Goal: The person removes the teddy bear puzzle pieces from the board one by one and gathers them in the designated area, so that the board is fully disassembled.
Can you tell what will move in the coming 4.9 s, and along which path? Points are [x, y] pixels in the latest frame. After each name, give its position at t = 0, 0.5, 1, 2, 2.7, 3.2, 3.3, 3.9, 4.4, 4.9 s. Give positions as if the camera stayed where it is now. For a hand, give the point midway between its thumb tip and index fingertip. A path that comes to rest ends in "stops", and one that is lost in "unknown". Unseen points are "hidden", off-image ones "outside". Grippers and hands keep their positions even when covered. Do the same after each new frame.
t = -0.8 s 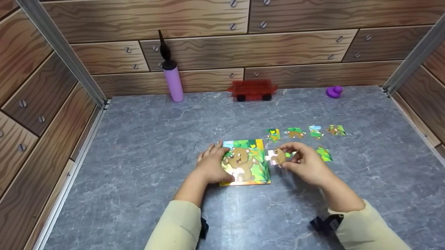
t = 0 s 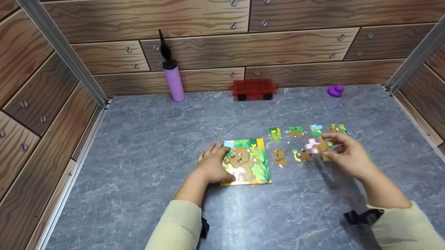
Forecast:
brown and pink puzzle piece: [318, 146] [342, 144] [351, 150] [345, 152] stops
right hand: [326, 148] [350, 147] [358, 151] [343, 149] [293, 153] [265, 164] [260, 166] [243, 177] stops

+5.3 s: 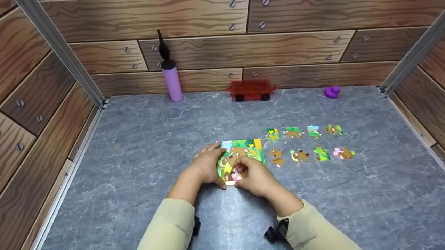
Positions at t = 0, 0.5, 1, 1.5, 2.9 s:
yellow-green puzzle piece with bear foot: [229, 173] [229, 173] [232, 173] [246, 170] hidden
right hand: [241, 178] [241, 178] [244, 175] [256, 174] unknown

